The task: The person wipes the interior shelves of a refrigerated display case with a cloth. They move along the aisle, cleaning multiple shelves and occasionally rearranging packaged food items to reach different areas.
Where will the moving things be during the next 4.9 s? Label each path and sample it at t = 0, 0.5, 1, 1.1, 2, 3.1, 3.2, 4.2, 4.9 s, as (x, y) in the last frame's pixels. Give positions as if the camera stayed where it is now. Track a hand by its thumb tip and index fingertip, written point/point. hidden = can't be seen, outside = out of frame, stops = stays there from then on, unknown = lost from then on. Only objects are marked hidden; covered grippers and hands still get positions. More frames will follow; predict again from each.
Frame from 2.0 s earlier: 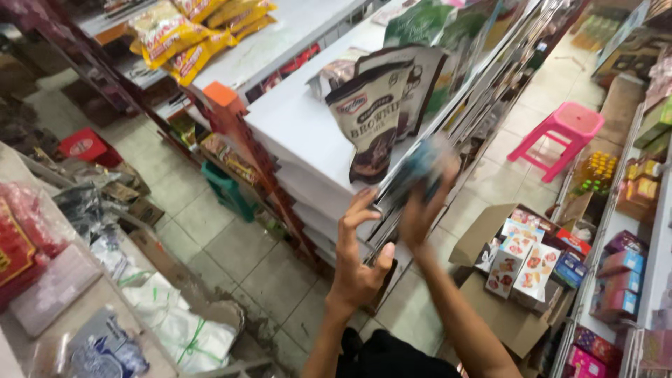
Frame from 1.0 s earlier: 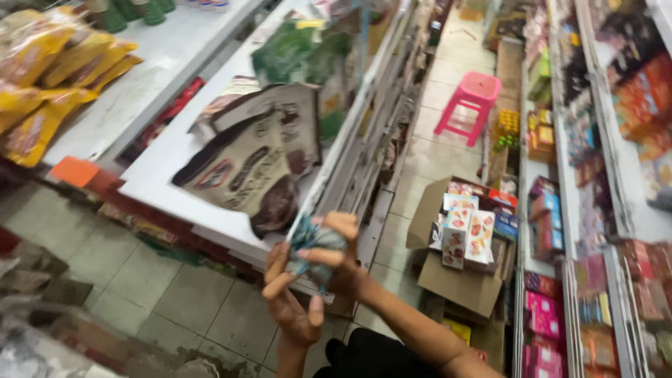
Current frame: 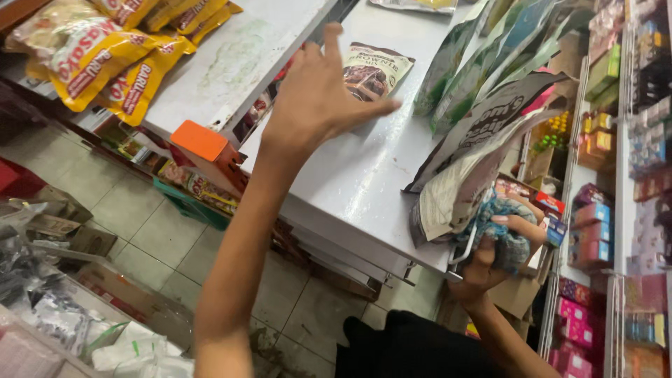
blue-grey cleaning cloth: (504, 231) (508, 233) (502, 232) (502, 232) (490, 234) (477, 241) (481, 232) (471, 161) (497, 91)
Pondan brownie mix pouch: (372, 78) (364, 84) (352, 78) (353, 79) (361, 149) (407, 103) (408, 103) (402, 72) (402, 72)
left hand: (392, 103)/(336, 20) (364, 103)/(334, 36) (359, 76)/(347, 74) (353, 72)/(346, 70) (312, 144)/(363, 113) (424, 161)/(345, 70) (425, 158)/(343, 67) (505, 270)/(511, 275) (490, 194)/(486, 185)
right hand: (487, 232)/(506, 221) (491, 234)/(504, 224) (488, 233)/(504, 223) (488, 233)/(502, 223) (478, 229)/(494, 219) (465, 240)/(484, 226) (467, 225)/(491, 213) (458, 155)/(471, 149) (491, 96)/(504, 74)

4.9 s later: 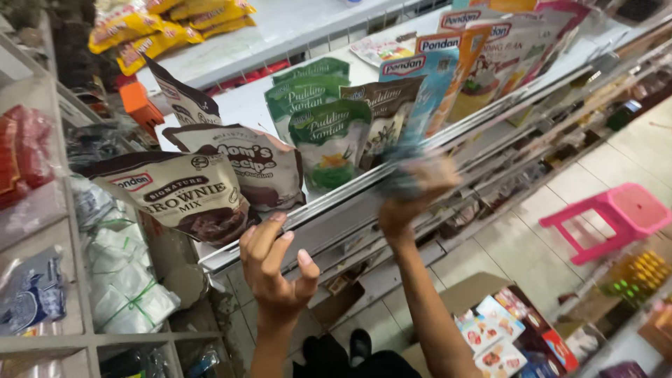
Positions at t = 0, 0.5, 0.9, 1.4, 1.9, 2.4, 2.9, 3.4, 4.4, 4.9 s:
blue-grey cleaning cloth: (407, 173) (435, 154) (418, 169) (467, 146) (522, 120) (573, 91) (598, 67) (577, 77) (501, 127) (426, 175)
left hand: (300, 249)/(286, 236) (303, 241)/(296, 234) (305, 246)/(297, 244) (305, 248)/(295, 247) (469, 207)/(473, 198) (545, 150)/(552, 140) (536, 121)/(542, 109) (533, 122)/(535, 118) (523, 160)/(518, 157) (398, 218)/(388, 216)
right hand: (403, 176)/(418, 160) (422, 173)/(436, 153) (398, 179)/(409, 159) (456, 160)/(479, 149) (508, 134)/(530, 121) (559, 108)/(582, 92) (582, 85)/(605, 63) (558, 95)/(578, 73) (507, 130)/(517, 115) (418, 187)/(437, 172)

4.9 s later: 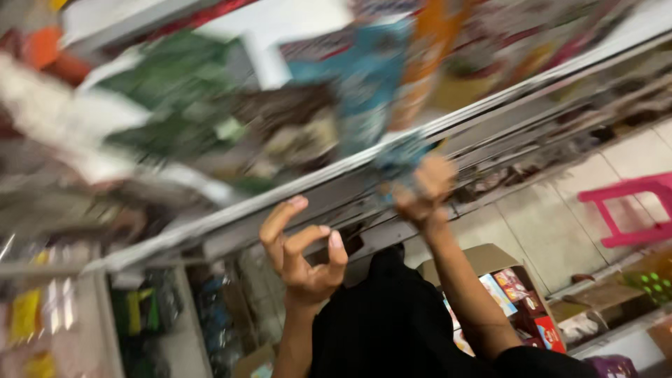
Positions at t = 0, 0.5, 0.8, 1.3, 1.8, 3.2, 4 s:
blue-grey cleaning cloth: (402, 166) (197, 246) (269, 216) (164, 231) (206, 196) (220, 255) hidden
left hand: (335, 233)/(321, 230) (239, 314)/(221, 301) (187, 343)/(168, 328) (166, 240)/(158, 238) (207, 210)/(208, 193) (225, 259)/(215, 250) (236, 186)/(219, 177)
right hand: (394, 177)/(412, 167) (235, 266)/(221, 263) (259, 221)/(277, 203) (220, 286)/(207, 267) (247, 252)/(277, 226) (237, 248)/(249, 229) (237, 244)/(242, 237)

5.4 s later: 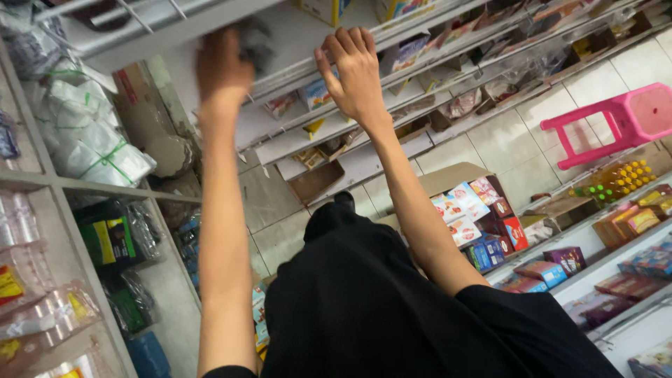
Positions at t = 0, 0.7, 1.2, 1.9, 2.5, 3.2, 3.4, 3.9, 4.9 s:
blue-grey cleaning cloth: (253, 44) (211, 68) (278, 58) (240, 72) (312, 47) (308, 49) (310, 50) (290, 47) (325, 50)
left hand: (238, 59)/(231, 27) (206, 77)/(195, 44) (271, 74)/(284, 52) (239, 79)/(221, 53) (294, 30)/(305, 25) (315, 51)/(299, 34) (324, 52)/(300, 33) (274, 22)/(265, 13) (327, 52)/(331, 28)
right hand: (319, 54)/(327, 51) (318, 53)/(327, 49) (318, 47)/(325, 43) (314, 47)/(325, 50) (302, 68)/(321, 21) unknown

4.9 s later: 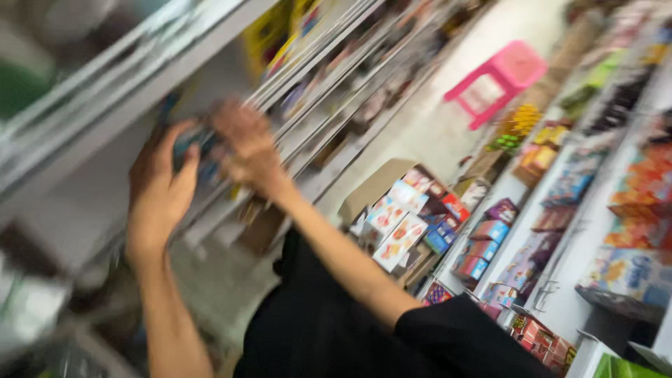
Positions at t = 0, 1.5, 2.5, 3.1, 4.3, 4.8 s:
blue-grey cleaning cloth: (192, 145) (306, 94) (387, 5) (394, 14) (236, 147) (201, 164)
left hand: (195, 146)/(190, 121) (279, 133)/(278, 124) (375, 59)/(373, 24) (363, 57)/(365, 39) (221, 185)/(181, 159) (187, 189)/(182, 177)
right hand: (217, 151)/(214, 117) (298, 108)/(307, 93) (388, 29)/(406, 7) (381, 21)/(402, 16) (247, 165)/(264, 133) (200, 191)/(202, 160)

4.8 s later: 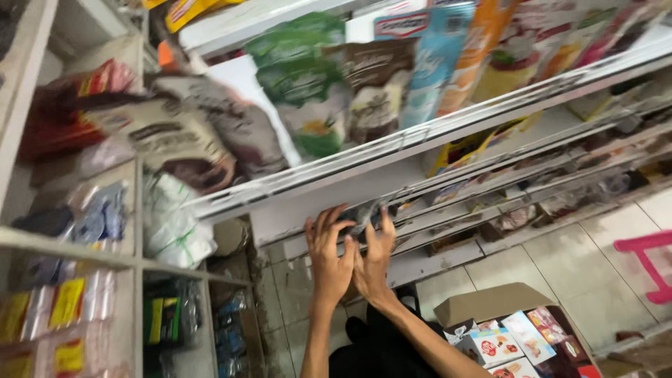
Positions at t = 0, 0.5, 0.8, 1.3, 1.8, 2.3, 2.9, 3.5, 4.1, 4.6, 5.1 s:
blue-grey cleaning cloth: (363, 218) (460, 193) (600, 149) (513, 185) (490, 196) (283, 260) (286, 303) (262, 201) (269, 226) (273, 259) (305, 248)
left hand: (350, 235)/(351, 224) (456, 236)/(455, 231) (514, 211)/(520, 204) (489, 221)/(498, 213) (327, 246)/(318, 236) (295, 312)/(254, 280) (286, 302)/(296, 296) (270, 210)/(253, 185) (273, 221)/(268, 211) (289, 258)/(279, 245) (310, 251)/(306, 243)
right hand: (352, 238)/(367, 216) (461, 205)/(481, 192) (603, 153)/(630, 140) (499, 186)/(537, 177) (490, 200)/(526, 192) (287, 274)/(293, 248) (288, 308)/(286, 291) (301, 320)/(298, 310) (303, 285)/(303, 274) (321, 308)/(317, 295) (365, 327)/(362, 313)

